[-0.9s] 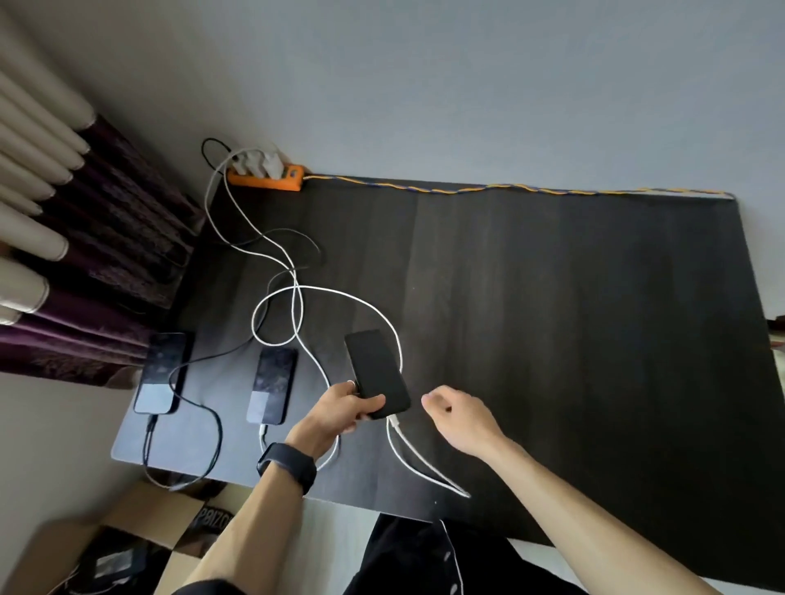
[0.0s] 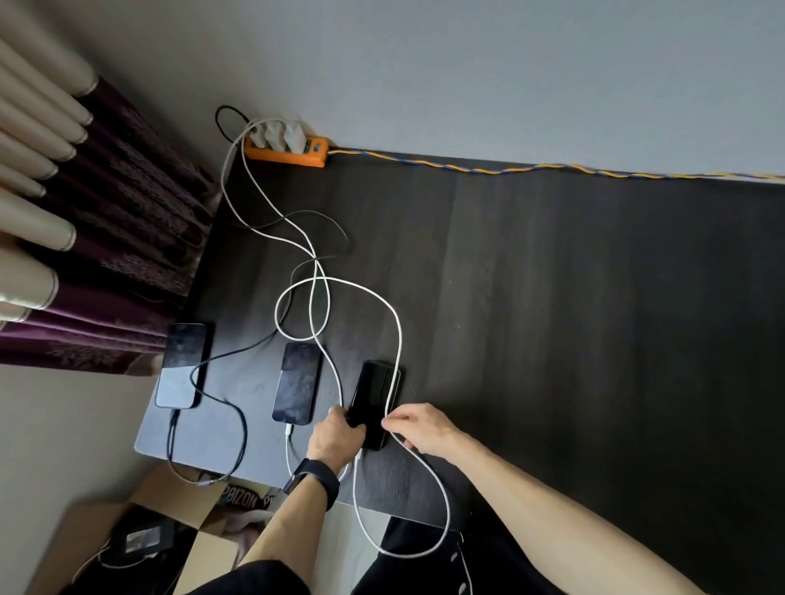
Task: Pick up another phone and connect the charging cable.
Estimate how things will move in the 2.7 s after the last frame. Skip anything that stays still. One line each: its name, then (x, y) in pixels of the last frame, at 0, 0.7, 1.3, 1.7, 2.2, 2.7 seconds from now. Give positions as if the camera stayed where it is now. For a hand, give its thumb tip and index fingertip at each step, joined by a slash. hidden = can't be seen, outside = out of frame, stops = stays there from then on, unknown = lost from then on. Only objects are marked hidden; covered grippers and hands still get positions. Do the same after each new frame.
black smartphone: (373, 402) (365, 399) (365, 388) (365, 383) (356, 393) (356, 393)
white charging cable: (400, 337) (438, 351) (434, 353) (426, 350) stops
left hand: (361, 427)/(347, 422) (380, 430)/(356, 390) (381, 421)/(357, 379) (377, 410)/(358, 385) (541, 457)/(526, 410) (579, 484)/(555, 434)
right hand: (381, 421)/(383, 427) (432, 428)/(444, 384) (438, 457)/(441, 403) (454, 464)/(447, 412) (635, 514)/(645, 466) (691, 538)/(696, 493)

